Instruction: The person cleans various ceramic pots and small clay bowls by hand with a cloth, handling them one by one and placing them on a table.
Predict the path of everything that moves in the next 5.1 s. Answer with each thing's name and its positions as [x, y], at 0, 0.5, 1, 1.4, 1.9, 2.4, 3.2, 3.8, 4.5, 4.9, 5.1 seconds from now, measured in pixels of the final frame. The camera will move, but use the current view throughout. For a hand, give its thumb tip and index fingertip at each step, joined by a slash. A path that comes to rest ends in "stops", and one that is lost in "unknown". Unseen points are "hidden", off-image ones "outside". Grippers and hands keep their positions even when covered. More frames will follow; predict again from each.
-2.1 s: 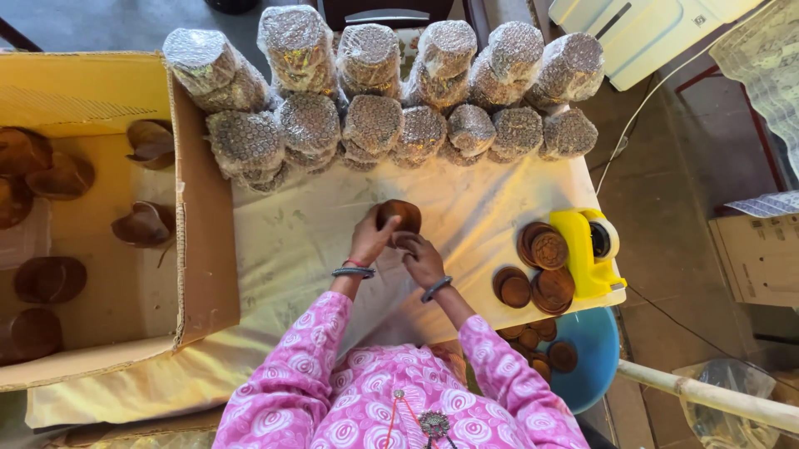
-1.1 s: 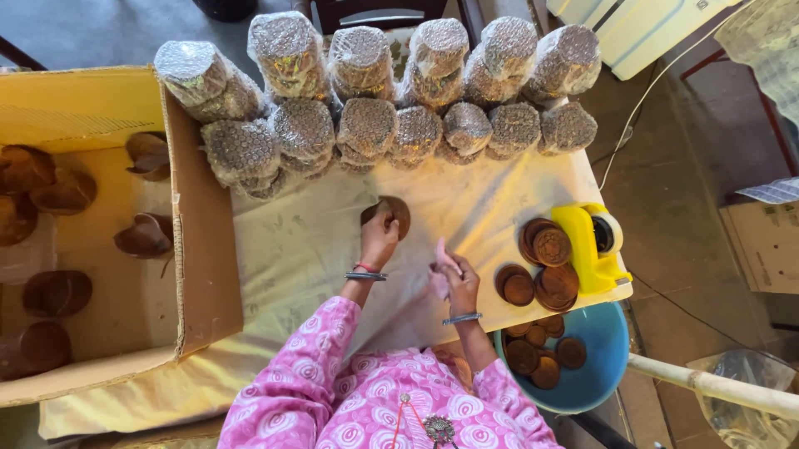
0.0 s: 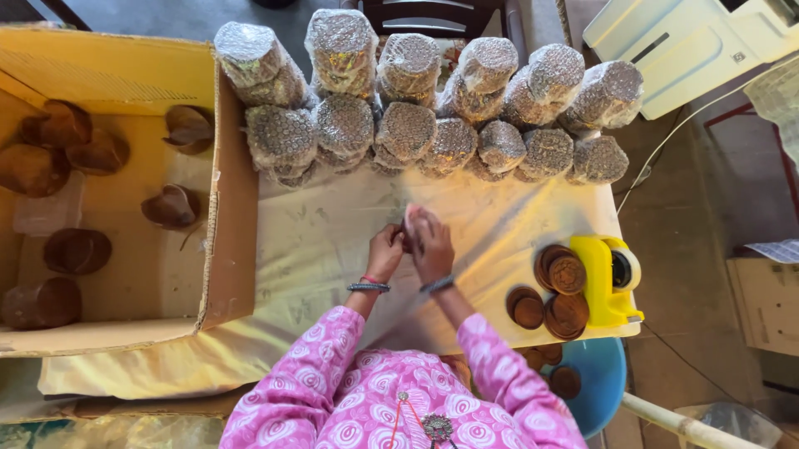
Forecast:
brown round cup-shaped holder: [408, 231] [411, 245] [414, 244] [424, 250] [419, 257] [421, 256] [418, 245] [414, 257] [412, 238] [412, 250] [410, 251]
pink cloth: [415, 222] [425, 240] [444, 249] [435, 249] [431, 251] [437, 256] [428, 253] [417, 250] [411, 246] [422, 254] [422, 256]
left hand: [402, 232]/[406, 231] [400, 261]/[409, 254] [409, 275]/[413, 271] [421, 280]/[422, 273] [419, 285]/[422, 282] [422, 289]/[425, 277] [425, 272]/[422, 263] [425, 287]/[420, 280] [404, 264]/[409, 258] [400, 276]/[413, 262] [417, 277]/[420, 270]
right hand: [414, 232]/[415, 215] [423, 232]/[424, 216] [441, 256]/[442, 242] [429, 262]/[431, 245] [419, 231]/[418, 230] [435, 239]/[436, 230] [425, 263]/[428, 246] [412, 258]/[414, 237] [409, 254]/[411, 234] [416, 224]/[417, 220] [416, 235]/[417, 227]

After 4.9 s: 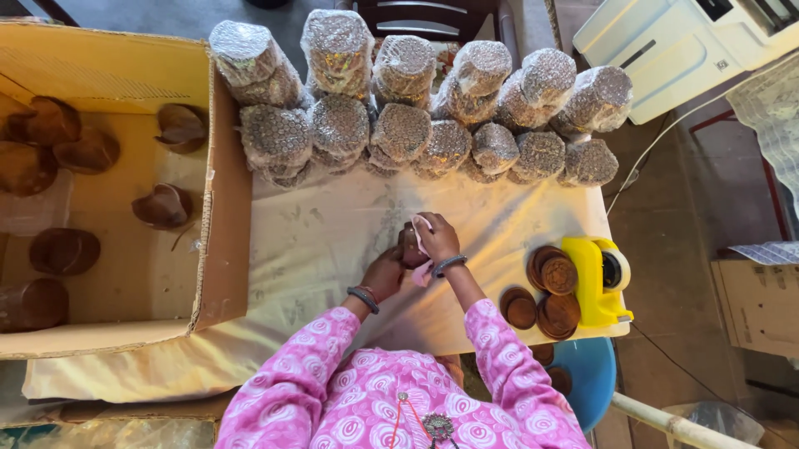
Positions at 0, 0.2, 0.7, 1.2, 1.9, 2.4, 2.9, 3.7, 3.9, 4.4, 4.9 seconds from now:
brown round cup-shaped holder: [412, 246] [410, 246] [423, 244] [423, 244] [402, 236] [408, 234] [416, 234] [422, 233] [425, 231] [411, 231] [400, 233]
pink cloth: [422, 249] [423, 251] [446, 260] [445, 258] [438, 259] [428, 245] [411, 252] [416, 262] [414, 260] [413, 270] [409, 270]
left hand: [400, 272]/[412, 258] [417, 273]/[420, 265] [423, 272]/[426, 261] [416, 273]/[428, 263] [399, 241]/[382, 216] [408, 245]/[394, 216] [413, 250]/[402, 216] [417, 248]/[414, 212] [418, 245]/[414, 211] [400, 236]/[392, 212] [391, 237]/[382, 215]
right hand: [416, 220]/[417, 216] [417, 231]/[417, 223] [453, 233]/[454, 226] [436, 246]/[440, 225] [439, 257]/[456, 234] [433, 242]/[436, 228] [418, 247]/[418, 232] [423, 250]/[423, 229] [420, 256]/[422, 234] [418, 277]/[432, 250] [416, 281]/[422, 262]

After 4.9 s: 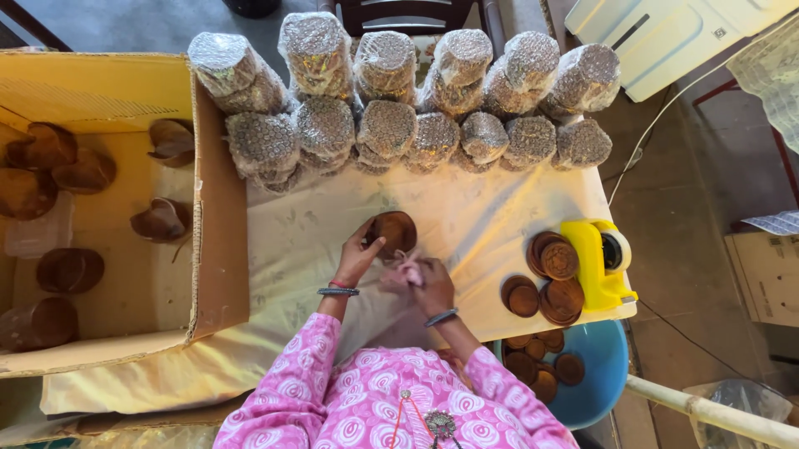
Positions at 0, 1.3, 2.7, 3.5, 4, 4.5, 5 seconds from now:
brown round cup-shaped holder: [392, 234] [410, 222] [412, 232] [415, 225] stops
pink cloth: [403, 271] hidden [426, 225] [408, 250] [424, 237] [410, 258] [424, 217]
left hand: [383, 239]/[373, 217] [417, 224]/[408, 196] [411, 227]/[409, 213] [415, 219]/[409, 207] [419, 229]/[407, 200] [415, 222]/[406, 200] [403, 212]/[403, 198]
right hand: [411, 281]/[415, 262] [406, 258]/[403, 242] [425, 237]/[425, 212] [397, 254]/[408, 232] [429, 246]/[427, 230] [411, 260]/[408, 246] [417, 234]/[420, 223]

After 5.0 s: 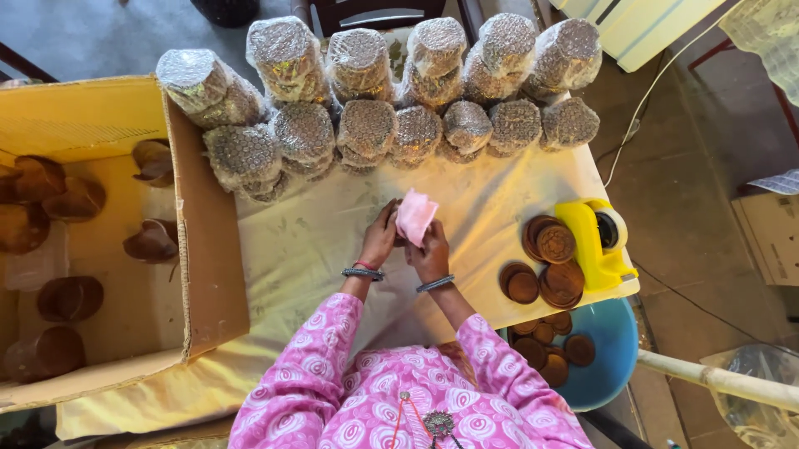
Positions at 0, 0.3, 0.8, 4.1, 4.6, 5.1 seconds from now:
brown round cup-shaped holder: [403, 224] [400, 219] [388, 228] [416, 212] stops
pink cloth: [416, 216] [398, 258] [449, 260] [500, 247] stops
left hand: [396, 213]/[395, 199] [386, 209]/[385, 199] [361, 224]/[362, 222] unknown
right hand: [411, 234]/[412, 223] [414, 272]/[407, 254] [462, 281]/[460, 266] [549, 312]/[551, 306] [530, 322]/[544, 317] [535, 325]/[542, 322]

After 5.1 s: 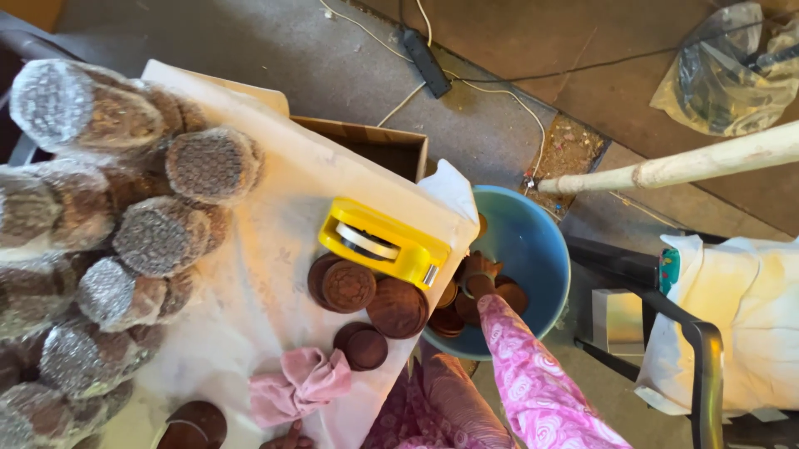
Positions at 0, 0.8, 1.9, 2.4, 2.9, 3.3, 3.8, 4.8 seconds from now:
pink cloth: [300, 384] [300, 384] [300, 384] [300, 384] [300, 384] [300, 384] [300, 384] [254, 377]
brown round dish: hidden [496, 250] [371, 283] stops
small brown round dish: hidden hidden hidden hidden hidden hidden [451, 262] [281, 250]
right hand: [460, 273]/[466, 258] [486, 250]/[496, 236] [429, 326]/[432, 320] [483, 267]/[502, 255] [496, 223]/[496, 207] [489, 218]/[499, 205] [436, 279]/[442, 255] [281, 374]/[254, 348]

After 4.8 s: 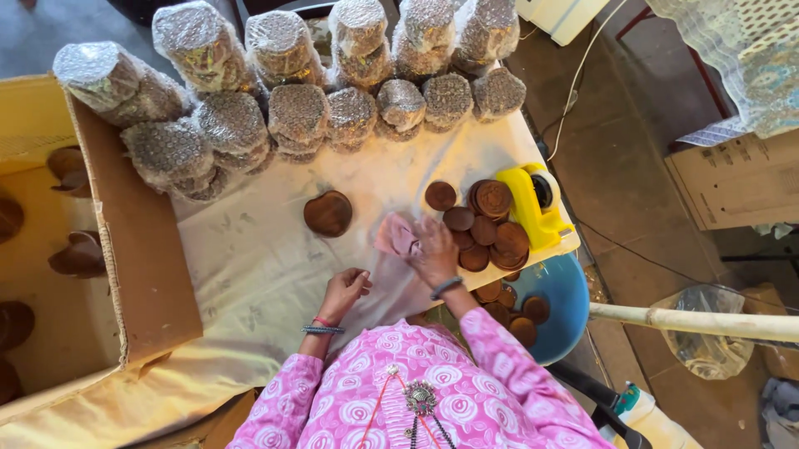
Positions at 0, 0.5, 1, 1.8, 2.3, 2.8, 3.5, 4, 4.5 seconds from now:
pink cloth: [398, 237] [450, 230] [534, 276] [422, 242] [371, 244] [354, 246] [347, 251] [341, 255] [365, 259]
dark brown round dish: hidden hidden [455, 233] [395, 252] [364, 260] [356, 263] [344, 267] [342, 270] [353, 259]
left hand: [366, 273]/[369, 277] [393, 245]/[395, 247] [468, 241]/[443, 218] [386, 240]/[397, 230] [347, 238]/[365, 222] [336, 239]/[360, 228] [322, 240]/[358, 227] [326, 245]/[348, 232] [337, 234]/[352, 224]
right hand: [405, 252]/[416, 222] [458, 239]/[457, 228] [540, 268]/[542, 259] [423, 243]/[428, 227] [364, 254]/[359, 240] [352, 257]/[342, 241] [355, 264]/[339, 235] [351, 265]/[336, 236] [374, 266]/[363, 247]

